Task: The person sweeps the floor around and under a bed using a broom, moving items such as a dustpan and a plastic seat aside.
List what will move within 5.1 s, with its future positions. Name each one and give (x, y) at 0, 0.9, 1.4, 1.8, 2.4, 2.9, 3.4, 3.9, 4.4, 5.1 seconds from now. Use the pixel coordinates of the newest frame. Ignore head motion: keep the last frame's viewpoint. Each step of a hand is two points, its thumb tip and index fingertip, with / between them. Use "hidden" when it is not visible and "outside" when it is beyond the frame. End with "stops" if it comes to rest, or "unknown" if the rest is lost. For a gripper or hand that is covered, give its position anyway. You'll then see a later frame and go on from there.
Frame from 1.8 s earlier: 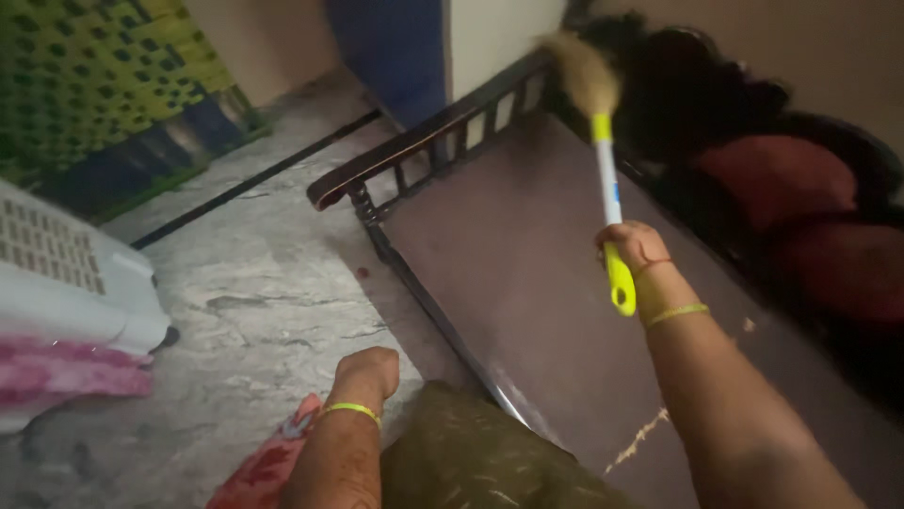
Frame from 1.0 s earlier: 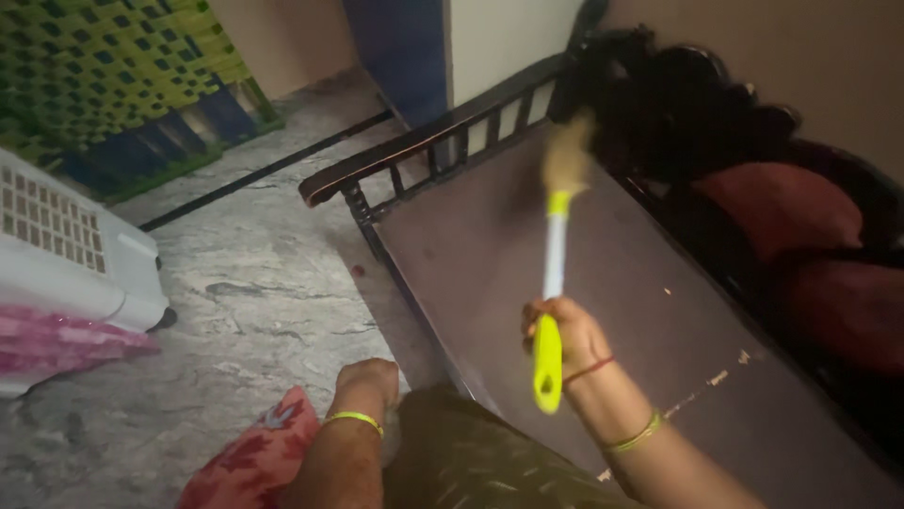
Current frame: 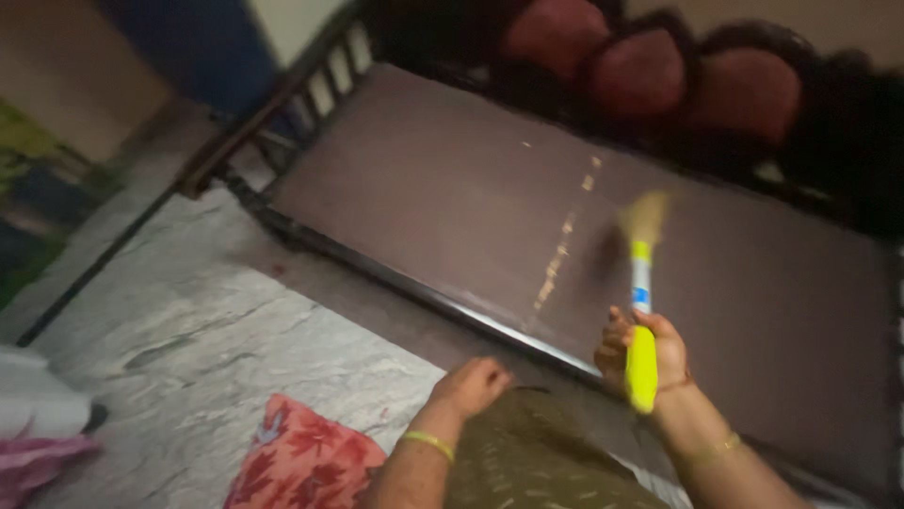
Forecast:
grass broom with yellow and white handle: (641, 271) (785, 390) (823, 361) (826, 343) (863, 312) (846, 363) (813, 325) (812, 316) (806, 316) (792, 304)
dark wooden sofa: (572, 219) (572, 219) (572, 219) (726, 237) (741, 222) (705, 259) (682, 215) (675, 200) (660, 212) (673, 194)
left hand: (505, 377)/(497, 376) (881, 501)/(849, 487) outside outside/(879, 409) outside outside outside/(872, 425) outside/(870, 419) outside/(872, 409) (870, 409)/(825, 397)
right hand: (638, 314)/(623, 316) outside outside outside outside outside outside outside outside outside

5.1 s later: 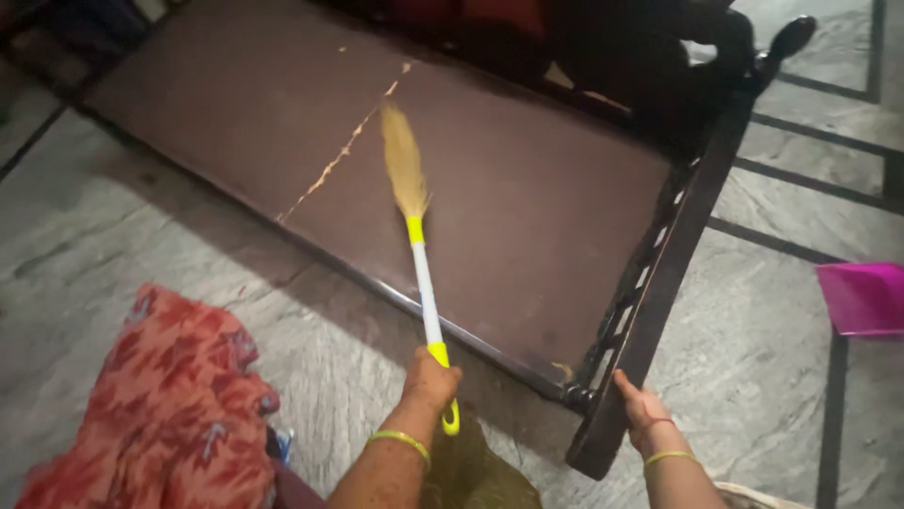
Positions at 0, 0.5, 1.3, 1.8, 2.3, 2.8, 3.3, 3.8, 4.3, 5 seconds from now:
grass broom with yellow and white handle: (420, 257) (404, 283) (397, 294) (393, 305) (387, 302) (257, 284) (158, 227) (55, 151) outside outside
dark wooden sofa: (360, 130) (318, 149) (326, 163) (300, 165) (321, 132) stops
left hand: (456, 370)/(433, 355) (466, 402)/(438, 388) (446, 420)/(421, 403) (469, 435)/(438, 418) (494, 409)/(483, 405) (265, 372)/(281, 377) (74, 296)/(97, 300) outside outside outside
right hand: (618, 368)/(603, 385) (571, 388)/(587, 404) (567, 383)/(588, 396) (545, 429)/(553, 439) (555, 380)/(544, 393) (278, 338)/(271, 360) (187, 246)/(189, 262) (29, 201)/(60, 203) outside/(19, 120) outside

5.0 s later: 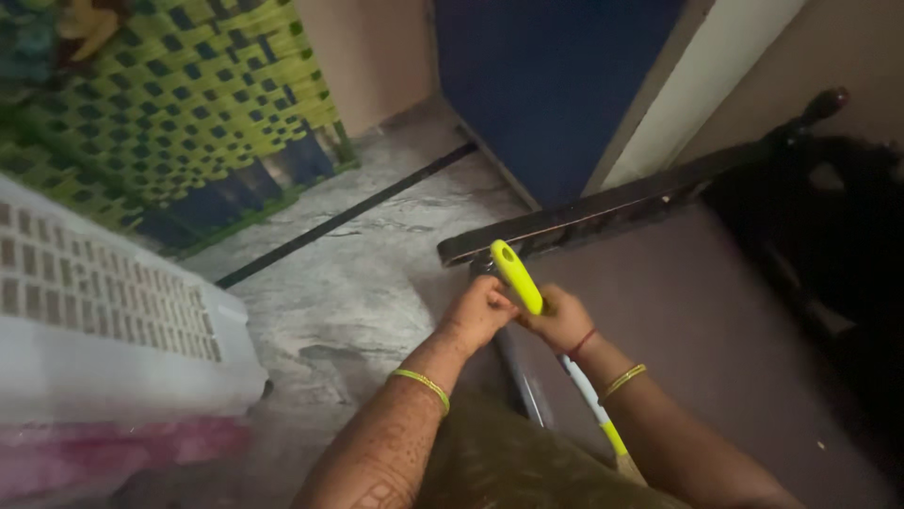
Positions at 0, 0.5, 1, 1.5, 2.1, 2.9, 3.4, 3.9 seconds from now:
grass broom with yellow and white handle: (590, 399) (573, 288) (585, 273) (580, 271) (564, 301) (564, 315) (558, 303) (564, 313)
dark wooden sofa: (763, 403) (727, 300) (726, 324) (727, 321) (716, 355) (694, 348) (711, 341) (761, 427)
left hand: (515, 311)/(502, 292) (479, 243)/(483, 228) (470, 252)/(470, 232) (505, 231)/(487, 224) (452, 271)/(439, 261) (455, 291)/(450, 288) (438, 288)/(436, 273) (398, 299)/(394, 286)
right hand: (514, 313)/(530, 300) (509, 225)/(527, 228) (508, 238)/(514, 235) (497, 242)/(503, 240) (490, 256)/(493, 259) (476, 276)/(480, 281) (458, 259)/(473, 264) (473, 241)/(482, 246)

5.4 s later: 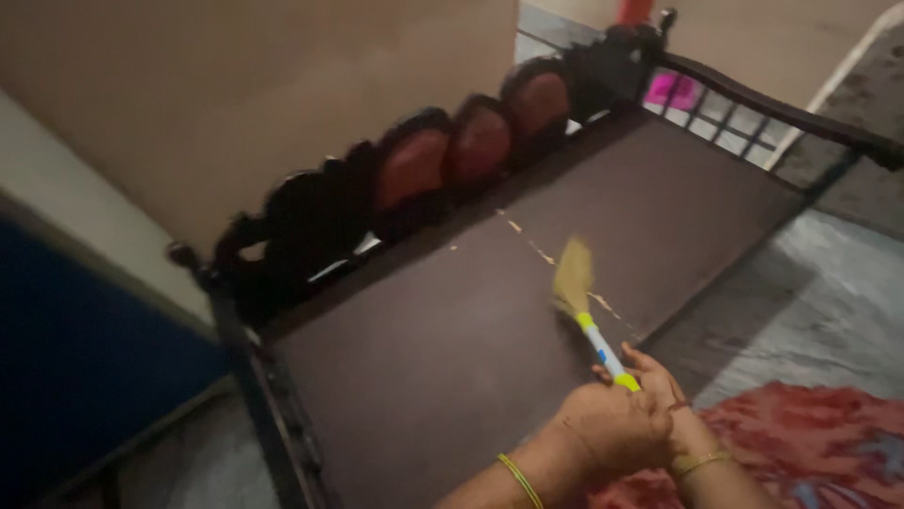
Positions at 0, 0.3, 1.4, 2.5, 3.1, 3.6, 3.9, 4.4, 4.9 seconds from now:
grass broom with yellow and white handle: (595, 336) (668, 284) (767, 259) outside (888, 69) outside outside (855, 33) outside
left hand: (643, 441)/(644, 396) (669, 329)/(644, 333) (745, 207)/(720, 206) (822, 129)/(797, 138) (828, 56)/(821, 75) (868, 64)/(862, 79) (816, 87)/(817, 101) (776, 94)/(773, 111) (738, 85)/(747, 87)
right hand: (626, 347)/(602, 370) (705, 346)/(698, 353) (793, 301)/(802, 315) outside outside outside outside (863, 37)/(869, 41) outside

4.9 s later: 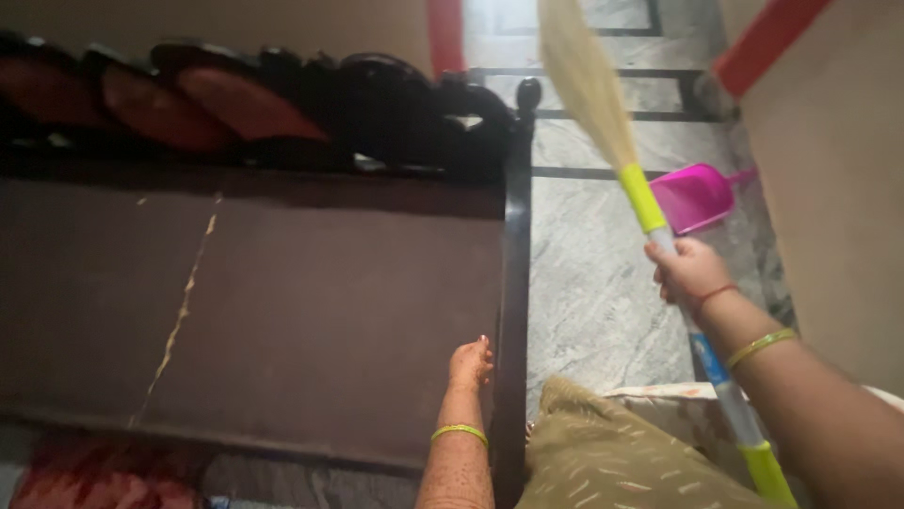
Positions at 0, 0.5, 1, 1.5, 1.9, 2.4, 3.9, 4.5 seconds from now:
grass broom with yellow and white handle: (657, 230) (571, 114) (517, 47) outside (498, 6) (425, 56) outside (177, 26)
left hand: (485, 337)/(491, 351) (468, 228)/(465, 242) (522, 78)/(527, 94) (491, 17)/(482, 35) (546, 88)/(531, 97) (440, 133)/(435, 145) (252, 35)/(258, 45) (244, 52)/(248, 69)
right hand: (647, 247)/(653, 262) (573, 145)/(579, 153) (549, 104)/(543, 83) (588, 38)/(598, 38) (580, 47)/(590, 44) (498, 87)/(503, 89) (262, 18)/(269, 31) (250, 37)/(260, 42)

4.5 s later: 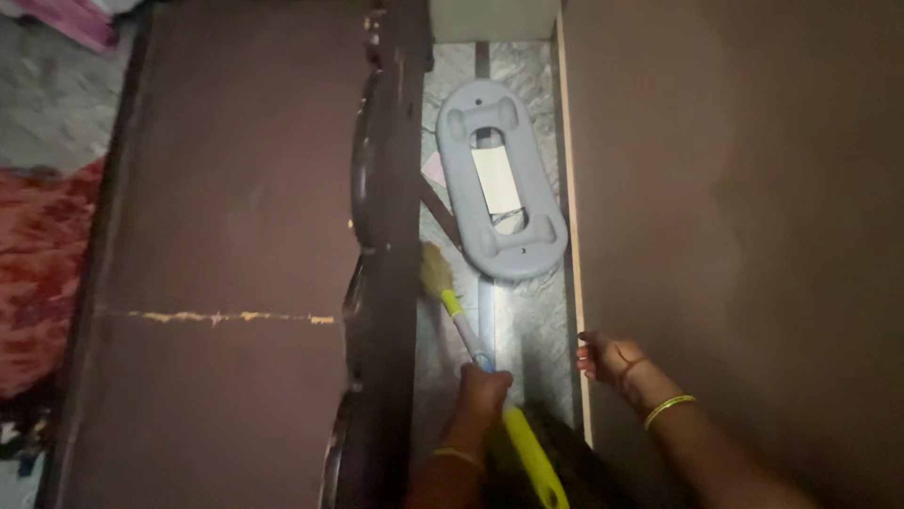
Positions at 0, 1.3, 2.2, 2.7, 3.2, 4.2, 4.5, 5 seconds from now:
grass broom with yellow and white handle: (463, 328) (450, 298) stops
grey oval plastic seat: (499, 181) (533, 174) (521, 217) (558, 254) (545, 298) (551, 347) (570, 410) outside
brown wooden slat: (441, 215) (441, 215) (408, 278) (432, 248) (432, 327) (439, 331) (454, 359) (557, 488)
left hand: (509, 376)/(492, 373) (520, 292)/(504, 295) (519, 296)/(496, 292) (511, 318)/(485, 315) (476, 386)/(457, 391) (436, 468)/(421, 459) (451, 498)/(438, 484) outside
right hand: (582, 337)/(580, 352) (638, 239)/(629, 255) (660, 250)/(647, 256) (699, 298)/(661, 299) (599, 322)/(594, 322) (589, 457)/(639, 432) outside outside

